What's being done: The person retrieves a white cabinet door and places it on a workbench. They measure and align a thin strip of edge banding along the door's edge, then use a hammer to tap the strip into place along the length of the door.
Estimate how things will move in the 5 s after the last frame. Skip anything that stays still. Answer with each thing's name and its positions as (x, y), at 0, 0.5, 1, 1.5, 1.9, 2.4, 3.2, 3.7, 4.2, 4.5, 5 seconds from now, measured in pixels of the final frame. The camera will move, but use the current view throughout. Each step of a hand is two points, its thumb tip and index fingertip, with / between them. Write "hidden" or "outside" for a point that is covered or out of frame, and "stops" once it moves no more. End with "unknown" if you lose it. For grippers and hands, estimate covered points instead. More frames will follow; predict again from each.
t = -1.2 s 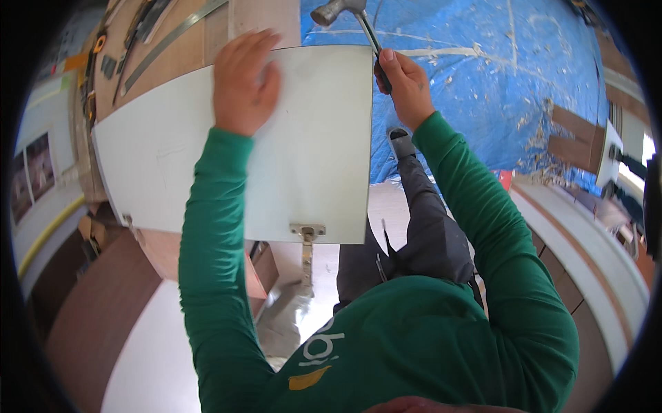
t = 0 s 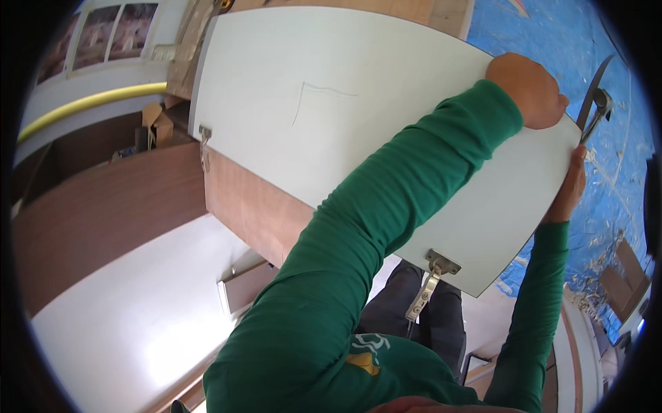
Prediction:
white cabinet door with hinges: (362, 129) (365, 131) (372, 136) (378, 120) (410, 128) (433, 133) (437, 134) (435, 134) (435, 137) (425, 147) (430, 149)
claw hammer: (590, 126) (598, 146) (600, 142) (590, 140) (590, 162) (570, 122) (558, 153) (518, 219) (482, 264) (463, 283) (450, 295)
brown edge banding strip: (590, 98) (591, 96) (593, 95) (590, 104) (532, 203) (532, 203) hidden hidden hidden hidden hidden
left hand: (558, 100)/(539, 100) (390, 201)/(382, 173) (372, 190)/(362, 171) (519, 128)/(515, 106) (555, 95)/(532, 84) (556, 94)/(532, 84) (551, 90)/(528, 88) (554, 92)/(532, 87) (556, 100)/(534, 93) (556, 96)/(531, 81) (560, 103)/(534, 90)
right hand: (583, 147)/(562, 139) (575, 152)/(555, 136) (576, 148)/(555, 130) (578, 154)/(553, 141) (584, 180)/(561, 175) (581, 124)/(555, 138) (562, 172)/(538, 190) (527, 225)/(509, 241) (489, 268)/(478, 272) (471, 286)/(462, 287) (457, 298)/(448, 297)

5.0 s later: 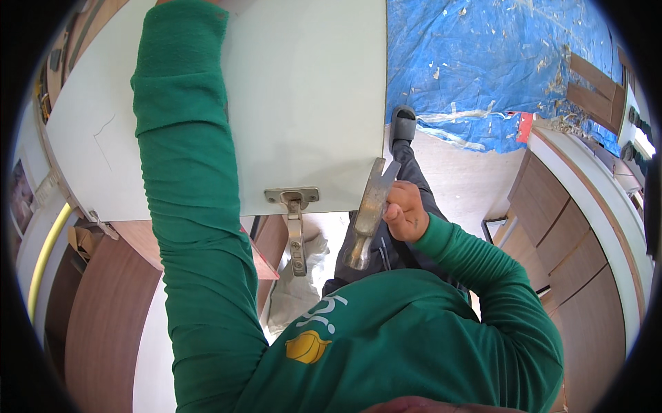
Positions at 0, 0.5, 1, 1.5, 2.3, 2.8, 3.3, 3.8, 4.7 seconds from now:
white cabinet door with hinges: (207, 93) (217, 91) (222, 83) (211, 70) (187, 62) (196, 57) (226, 47) (233, 51) (224, 68)
claw hammer: (376, 211) (397, 205) (366, 198) (372, 150) outside outside outside outside (356, 160)
brown edge banding strip: hidden hidden (366, 82) (378, 60) hidden hidden (351, 35) (353, 49) (343, 51)
right hand: (381, 212)/(381, 211) (407, 205)/(388, 206) (383, 208)/(386, 201) (384, 156)/(388, 156) outside/(371, 2) outside outside outside (363, 137)/(349, 150)

